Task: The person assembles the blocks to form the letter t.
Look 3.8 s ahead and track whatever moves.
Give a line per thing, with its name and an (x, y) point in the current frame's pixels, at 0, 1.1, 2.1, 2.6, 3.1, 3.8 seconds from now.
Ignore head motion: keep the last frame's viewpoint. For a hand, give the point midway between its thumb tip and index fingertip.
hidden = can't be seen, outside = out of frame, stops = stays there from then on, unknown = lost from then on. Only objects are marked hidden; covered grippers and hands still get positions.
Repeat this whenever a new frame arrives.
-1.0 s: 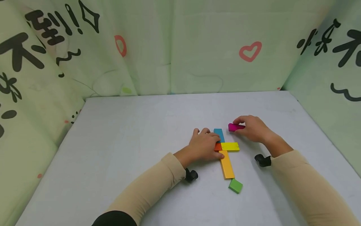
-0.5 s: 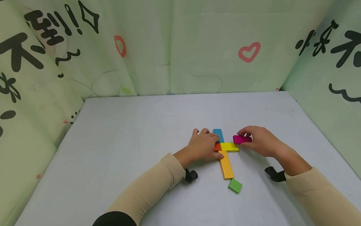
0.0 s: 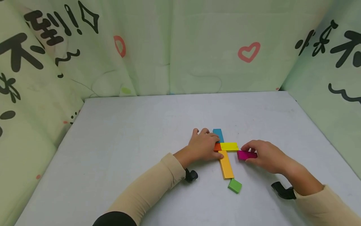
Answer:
magenta rectangular block: (247, 156) (252, 177) (253, 188) (253, 188) (252, 188) hidden
right hand: (246, 156) (251, 177) (253, 188) stops

